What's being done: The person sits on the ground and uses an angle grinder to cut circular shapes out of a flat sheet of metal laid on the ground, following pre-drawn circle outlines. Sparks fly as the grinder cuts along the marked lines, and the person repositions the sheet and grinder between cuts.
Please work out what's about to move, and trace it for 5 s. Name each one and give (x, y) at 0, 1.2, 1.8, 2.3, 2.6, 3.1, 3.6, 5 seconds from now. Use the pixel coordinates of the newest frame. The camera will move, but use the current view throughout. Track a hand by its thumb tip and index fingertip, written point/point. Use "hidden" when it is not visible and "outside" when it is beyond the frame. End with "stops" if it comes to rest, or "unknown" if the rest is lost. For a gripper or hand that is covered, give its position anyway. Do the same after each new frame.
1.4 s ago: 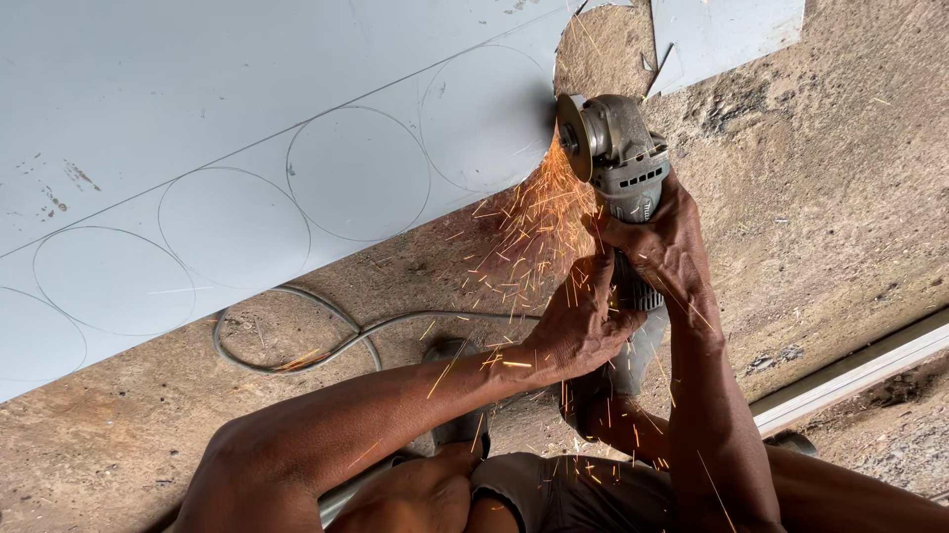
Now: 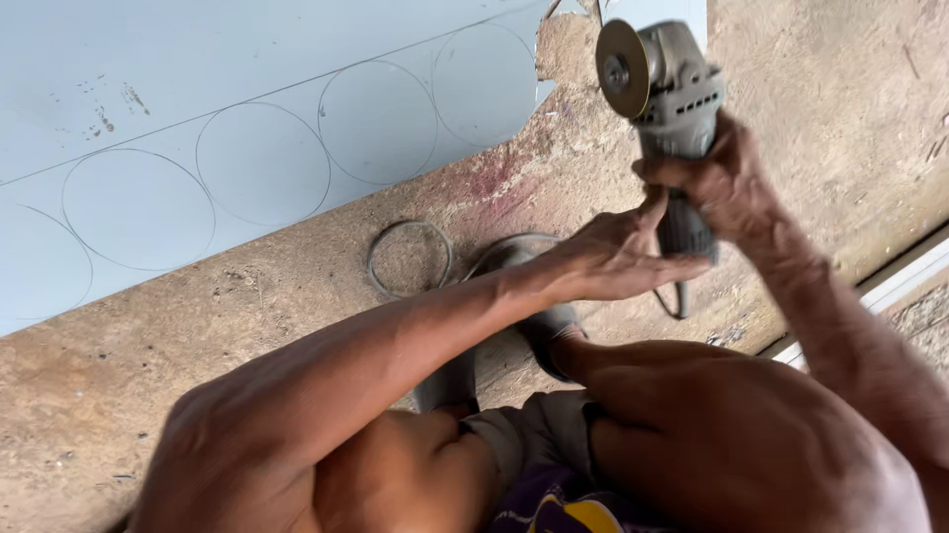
grey corded angle grinder: (675, 118) (613, 123) (618, 118) (617, 116) (617, 109) (617, 109) (614, 117) (621, 89)
left hand: (718, 270)/(683, 180) (685, 240)/(613, 165) (692, 233)/(617, 166) (692, 231)/(622, 159) (692, 231)/(619, 163) (693, 226)/(619, 157) (689, 232)/(615, 163) (705, 213)/(622, 150)
right hand: (642, 162)/(654, 119) (589, 177)/(600, 138) (597, 165)/(609, 128) (593, 162)/(605, 127) (594, 157)/(604, 123) (590, 162)/(606, 126) (592, 166)/(602, 128) (597, 141)/(609, 109)

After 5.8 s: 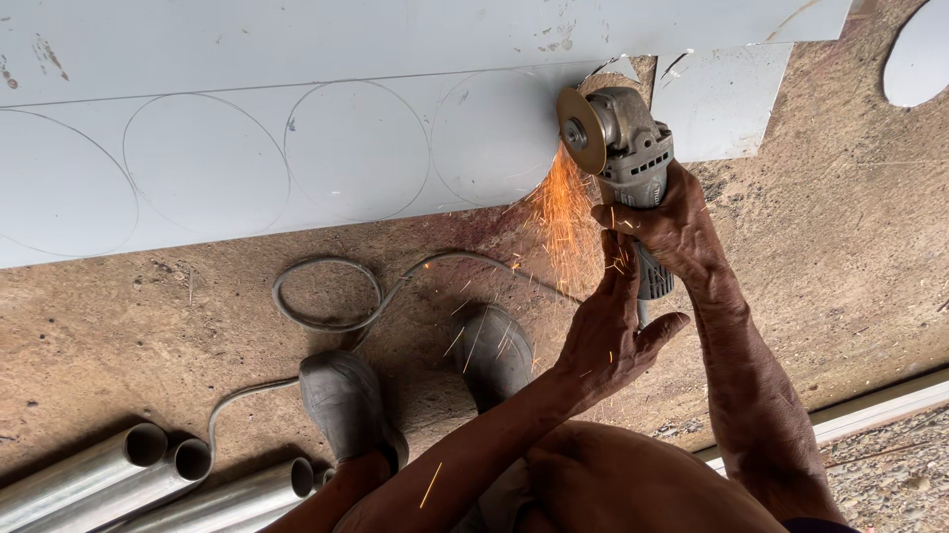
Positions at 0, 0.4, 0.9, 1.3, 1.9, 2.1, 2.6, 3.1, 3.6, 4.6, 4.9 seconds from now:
grey corded angle grinder: (633, 169) (655, 162) (716, 113) (696, 146) (635, 154) (637, 154) (639, 157) (640, 152) (639, 148) (638, 132) (637, 134)
left hand: (686, 323)/(619, 229) (698, 326)/(624, 223) (792, 307)/(697, 182) (750, 315)/(677, 199) (709, 295)/(625, 210) (709, 295)/(626, 207) (709, 298)/(628, 213) (705, 296)/(623, 214) (711, 290)/(633, 212) (728, 282)/(642, 196) (725, 288)/(636, 208)
right hand: (599, 216)/(620, 182) (615, 208)/(627, 178) (665, 175)/(704, 113) (658, 185)/(676, 146) (611, 209)/(622, 171) (609, 208)/(623, 166) (612, 208)/(625, 168) (610, 205)/(624, 165) (608, 201)/(625, 158) (610, 193)/(625, 153) (609, 192)/(625, 147)

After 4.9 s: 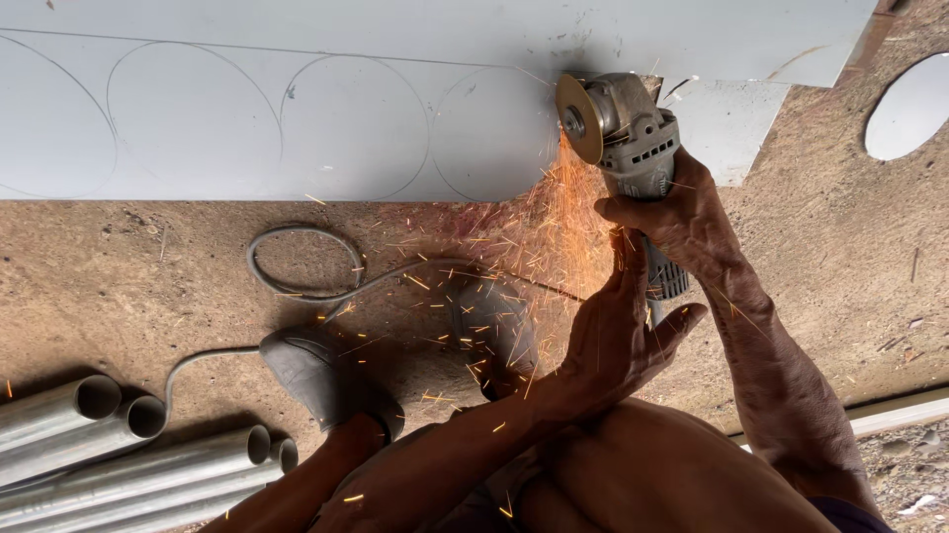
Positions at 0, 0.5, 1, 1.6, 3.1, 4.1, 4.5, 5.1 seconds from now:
grey corded angle grinder: (639, 157) (656, 165) (649, 147) (650, 141) (650, 135) (662, 126) (661, 119) (658, 110)
left hand: (700, 318)/(629, 229) (707, 324)/(633, 221) (719, 310)/(636, 211) (720, 306)/(641, 211) (722, 304)/(638, 208) (759, 300)/(662, 196) (761, 293)/(664, 188) (758, 283)/(660, 178)
right hand: (604, 209)/(625, 167) (616, 216)/(632, 181) (619, 209)/(636, 156) (619, 201)/(639, 152) (618, 198)/(637, 149) (638, 194)/(655, 130) (638, 187)/(659, 118) (636, 178)/(653, 108)

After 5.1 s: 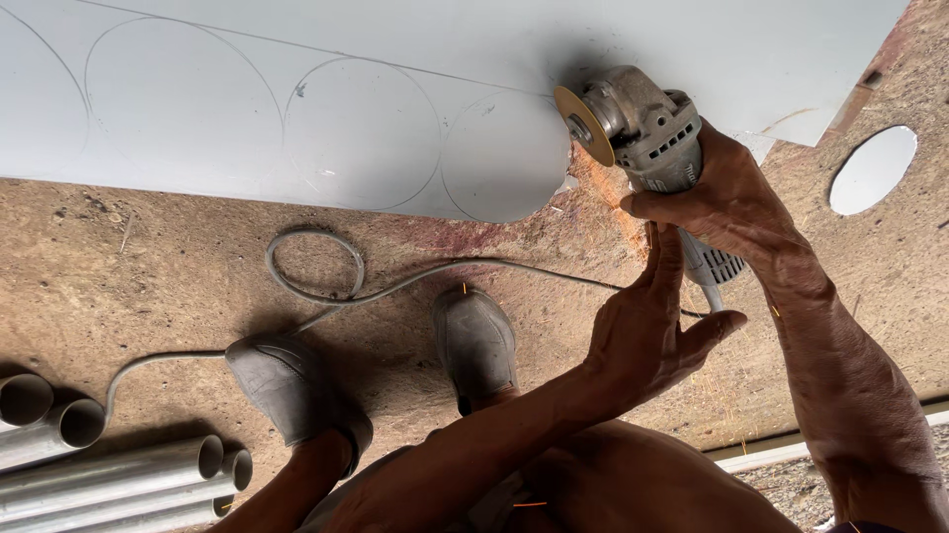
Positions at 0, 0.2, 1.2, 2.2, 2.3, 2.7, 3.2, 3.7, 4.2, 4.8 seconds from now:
grey corded angle grinder: (660, 151) (660, 149) (664, 150) (669, 138) (669, 137) (666, 131) (669, 124) (663, 116) (669, 113) (677, 114)
left hand: (741, 327)/(657, 217) (742, 325)/(661, 217) (745, 330)/(660, 223) (767, 321)/(672, 210) (766, 318)/(673, 210) (764, 309)/(671, 203) (776, 301)/(686, 192) (775, 289)/(670, 181) (779, 301)/(682, 187) (783, 300)/(688, 189)
right hand: (632, 213)/(652, 147) (627, 213)/(652, 141) (629, 215)/(655, 144) (642, 207)/(660, 135) (645, 207)/(664, 138) (638, 203)/(660, 129) (646, 194)/(658, 113) (646, 188)/(661, 119) (651, 187)/(672, 114) (657, 189)/(681, 114)

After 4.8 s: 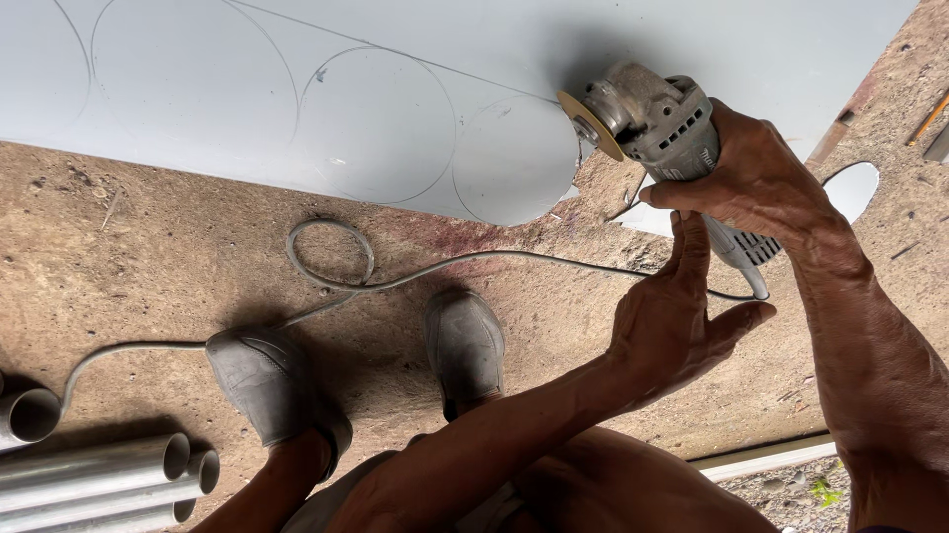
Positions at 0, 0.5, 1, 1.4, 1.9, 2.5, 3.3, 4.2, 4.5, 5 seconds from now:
grey corded angle grinder: (676, 138) (673, 134) (670, 123) (671, 122) (673, 120) (804, 170) (862, 161) (676, 93) (673, 82) (673, 84)
left hand: (766, 318)/(683, 209) (767, 310)/(681, 200) (771, 300)/(682, 196) (772, 303)/(682, 200) (787, 298)/(690, 185) (827, 387)/(752, 258) (912, 431)/(840, 244) (801, 247)/(689, 161) (798, 232)/(689, 151) (799, 232)/(692, 155)
right hand: (653, 207)/(677, 138) (653, 203)/(674, 134) (651, 195)/(667, 119) (653, 197)/(669, 122) (653, 198)/(669, 112) (744, 214)/(767, 173) (797, 231)/(841, 166) (663, 163)/(663, 86) (668, 152)/(664, 69) (667, 150)/(659, 76)

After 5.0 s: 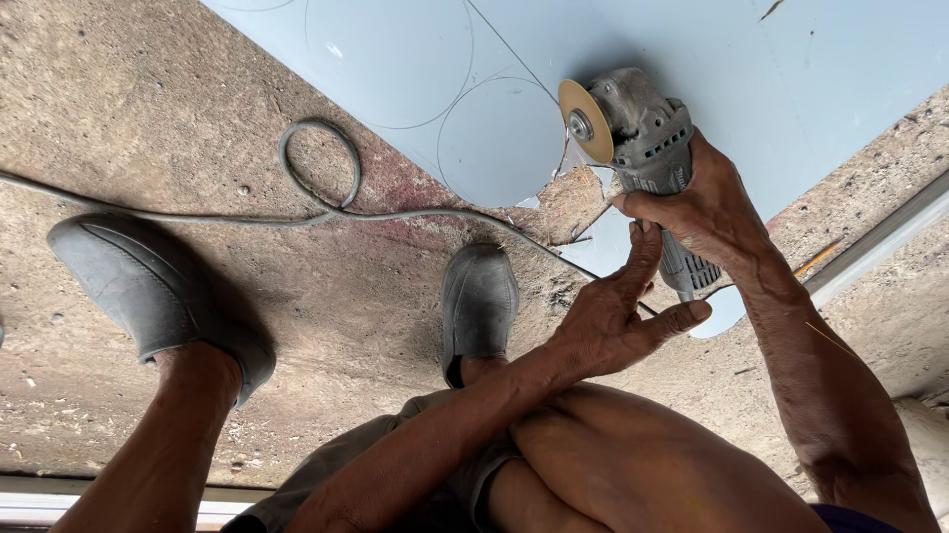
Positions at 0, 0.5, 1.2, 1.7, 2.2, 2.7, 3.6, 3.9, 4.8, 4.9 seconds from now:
grey corded angle grinder: (652, 155) (653, 155) (664, 141) (662, 137) (661, 139) (660, 136) (666, 129) (663, 131) (658, 118) (674, 115)
left hand: (703, 313)/(640, 223) (706, 313)/(647, 219) (731, 301)/(659, 207) (735, 299)/(663, 204) (739, 300)/(663, 201) (742, 298)/(666, 195) (751, 295)/(670, 196) (749, 294)/(668, 198) (749, 283)/(668, 181) (757, 281)/(676, 180)
right hand: (626, 208)/(642, 146) (618, 206)/(643, 133) (637, 199)/(654, 129) (639, 197)/(666, 120) (640, 198)/(665, 120) (634, 196)/(654, 114) (639, 191)/(661, 105) (640, 193)/(661, 115) (632, 179)/(646, 91) (637, 184)/(644, 85)

